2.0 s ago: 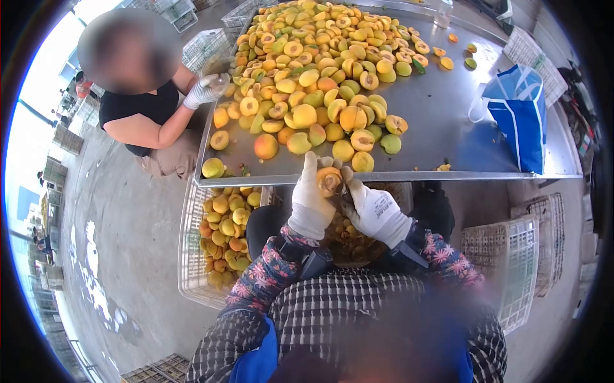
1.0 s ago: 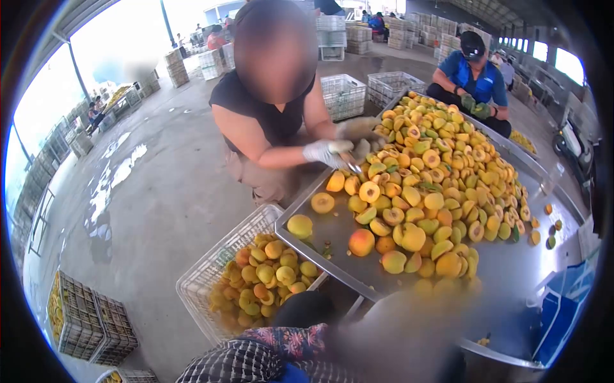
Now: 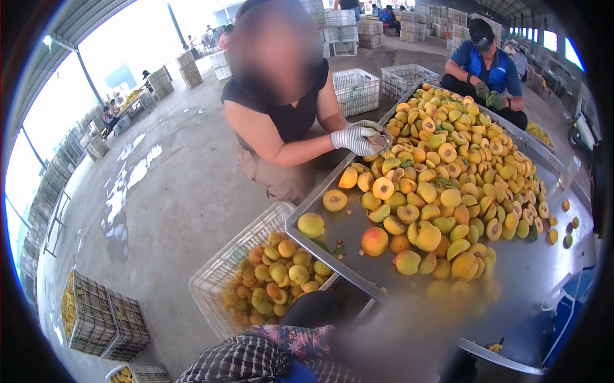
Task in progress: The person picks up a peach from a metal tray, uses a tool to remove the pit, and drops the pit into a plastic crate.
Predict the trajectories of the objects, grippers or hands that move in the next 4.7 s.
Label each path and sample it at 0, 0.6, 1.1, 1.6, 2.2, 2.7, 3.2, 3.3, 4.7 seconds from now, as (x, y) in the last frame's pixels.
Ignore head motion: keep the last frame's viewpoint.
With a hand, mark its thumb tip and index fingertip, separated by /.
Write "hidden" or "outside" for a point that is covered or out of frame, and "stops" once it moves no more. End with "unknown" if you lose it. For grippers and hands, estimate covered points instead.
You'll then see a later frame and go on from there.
metal pitting tool: hidden (406, 324) (411, 331) (413, 325) (414, 327) (412, 329) (410, 332) (410, 330) (408, 354)
left hand: (419, 307)/(428, 312) (406, 291)/(418, 306) (408, 293)/(420, 304) (414, 296)/(428, 296) (415, 285)/(426, 301) (421, 296)/(432, 299) (426, 300)/(432, 311) (417, 287)/(433, 302) (403, 276)/(409, 296)
right hand: (399, 346)/(421, 323) (399, 339)/(414, 325) (399, 342)/(416, 324) (403, 339)/(422, 320) (408, 341)/(424, 322) (406, 341)/(420, 330) (401, 345)/(417, 324) (401, 342)/(415, 327) (409, 371)/(405, 366)

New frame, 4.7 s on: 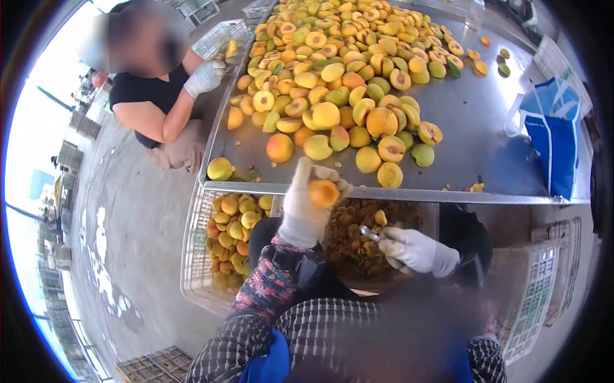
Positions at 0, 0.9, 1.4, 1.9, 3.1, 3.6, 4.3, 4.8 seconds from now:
metal pitting tool: (369, 234) (361, 231) (400, 181) (378, 187) (363, 199) (358, 210) (361, 212) (379, 248)
green-yellow blushed peach half: (318, 146) (308, 149) (245, 163) (236, 170) (236, 170) (236, 170) hidden hidden
red and yellow peach half: (279, 147) (279, 147) (279, 147) (285, 143) (351, 183) (354, 192) (364, 196) hidden
left hand: (299, 159)/(318, 174) (317, 161)/(304, 127) (256, 166)/(243, 143) (271, 133)/(282, 120) (331, 160)/(352, 154) (336, 156)/(356, 170) (347, 155)/(366, 170) (242, 168)/(233, 155)
right hand: (381, 251)/(377, 248) (369, 249)/(367, 221) (388, 204)/(388, 192) (375, 212)/(376, 202) (364, 214)/(370, 203) (354, 221)/(357, 214) (372, 219)/(364, 243) (392, 264)/(383, 242)

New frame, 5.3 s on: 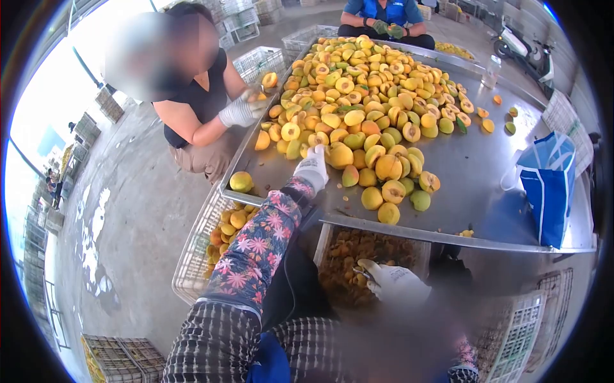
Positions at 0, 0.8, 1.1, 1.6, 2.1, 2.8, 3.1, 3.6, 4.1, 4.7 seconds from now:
metal pitting tool: (364, 274) (347, 212) (365, 204) (343, 215) (336, 222) (352, 244) (372, 270) (371, 247) (370, 219) (363, 205)
orange peach half with leaf: (326, 180) (336, 201) (328, 195) (326, 202) (326, 206) (346, 218) hidden hidden hidden hidden
small green and pink peach half: (350, 176) (350, 176) (350, 176) (350, 176) (350, 176) (350, 176) (350, 176) (346, 182) (341, 190) (358, 201)
large yellow peach half: (340, 155) (340, 155) (340, 155) (340, 155) (340, 155) (340, 155) (340, 155) (330, 169) (320, 185) (325, 191)
left hand: (328, 174)/(319, 147) (318, 177)/(348, 183) (308, 177)/(340, 181) (312, 180)/(339, 185) (316, 185)/(337, 189) (340, 191)/(360, 205) (292, 210)/(286, 194) (353, 175)/(355, 170) (334, 180)/(349, 177) (345, 191)/(365, 189)
right hand: (370, 284)/(365, 263) (345, 230)/(354, 219) (348, 220)/(357, 209) (339, 233)/(349, 220) (330, 234)/(339, 219) (358, 251)/(353, 266) (377, 283)/(386, 275) (369, 276)/(378, 265) (366, 237)/(370, 229) (361, 216)/(369, 200)

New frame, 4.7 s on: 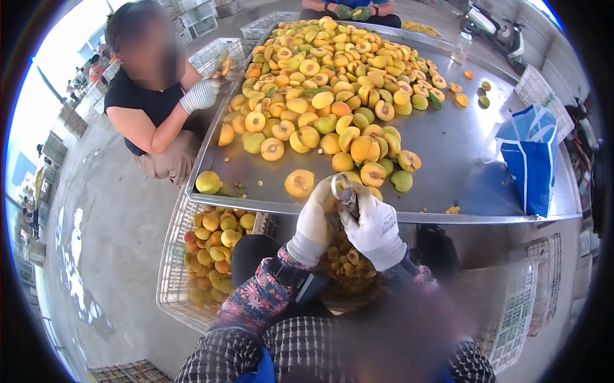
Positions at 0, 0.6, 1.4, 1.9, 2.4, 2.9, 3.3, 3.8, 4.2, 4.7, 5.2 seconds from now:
metal pitting tool: (345, 194) (345, 203) (339, 217) (339, 218) (332, 221) (334, 225) (334, 227) (333, 220) (334, 224) (334, 229) (340, 231)
small green and pink peach half: (338, 190) (329, 195) (328, 202) (329, 202) (325, 203) (329, 206) (331, 208) (327, 202) (331, 207) (333, 213) (313, 201)
left hand: (323, 180)/(344, 175) (309, 181)/(334, 176) (306, 189)/(324, 182) (310, 183)/(332, 182) (303, 180)/(323, 181) (308, 181)/(330, 191) (317, 183)/(334, 198) (319, 184)/(334, 196) (320, 175)/(334, 195) (320, 179)/(337, 201) (289, 172)/(311, 183)
right hand: (344, 206)/(351, 188) (344, 223)/(354, 209) (339, 232)/(345, 216) (338, 234)/(342, 218) (328, 237)/(332, 216) (334, 238)/(340, 224) (332, 242)/(333, 225) (326, 233)/(326, 223) (326, 237)/(329, 233) (330, 244)/(334, 227) (344, 242)/(338, 252)

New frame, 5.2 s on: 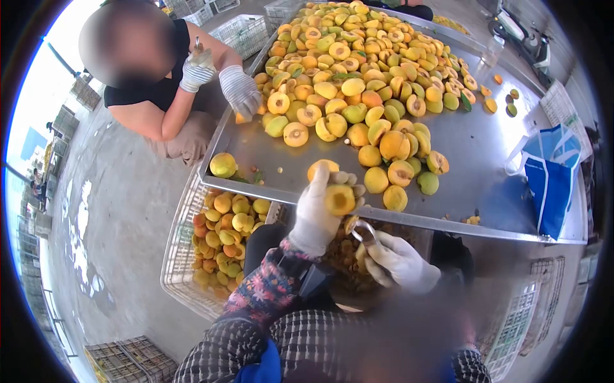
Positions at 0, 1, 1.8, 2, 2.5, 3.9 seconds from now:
metal pitting tool: (366, 235) (378, 245) (359, 212) (359, 223) (363, 229) (376, 249)
large yellow peach half: (322, 170) (348, 168) (354, 200) (353, 207) (355, 211) (376, 227)
left hand: (316, 165)/(339, 179) (351, 172)/(347, 156) (332, 178)/(355, 180) (342, 178)/(363, 189) (341, 179)/(360, 187) (377, 191)/(385, 206)
right hand: (369, 248)/(360, 256) (381, 262)/(374, 257) (361, 233)/(369, 220) (358, 242)/(366, 226) (359, 243)/(365, 224) (371, 264)/(367, 266)

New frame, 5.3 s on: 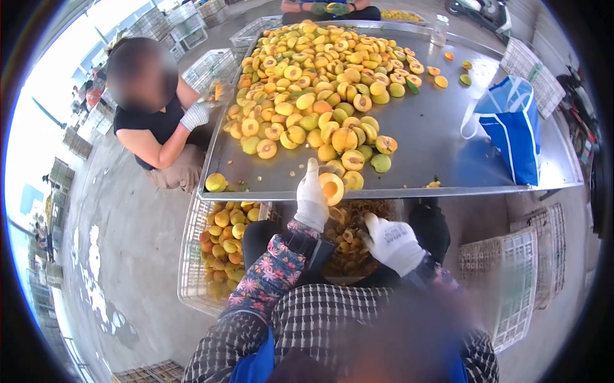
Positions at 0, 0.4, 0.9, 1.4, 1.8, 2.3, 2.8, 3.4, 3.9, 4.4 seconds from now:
metal pitting tool: (365, 230) (377, 225) (367, 222) (349, 195) (332, 198) (332, 204) (333, 205) (334, 207) (329, 222) (349, 237)
yellow peach half: (335, 169) (335, 169) (336, 174) (321, 175) (323, 182) (322, 188) (330, 190) (322, 195) (327, 205) hidden
left hand: (311, 158)/(330, 167) (273, 177)/(271, 174) (339, 173)/(338, 153) (306, 168)/(325, 159) (302, 166)/(325, 166) (304, 165)/(328, 179) (317, 174)/(331, 192) (289, 175)/(328, 178) (310, 166)/(330, 193) (314, 195)/(306, 196)
right hand: (365, 234)/(373, 224) (381, 238)/(390, 230) (370, 235)/(378, 222) (350, 212)/(356, 201) (331, 212)/(340, 204) (331, 216)/(337, 202) (336, 219)/(337, 200) (332, 222)/(335, 216) (325, 228)/(324, 234) (354, 251)/(354, 252)

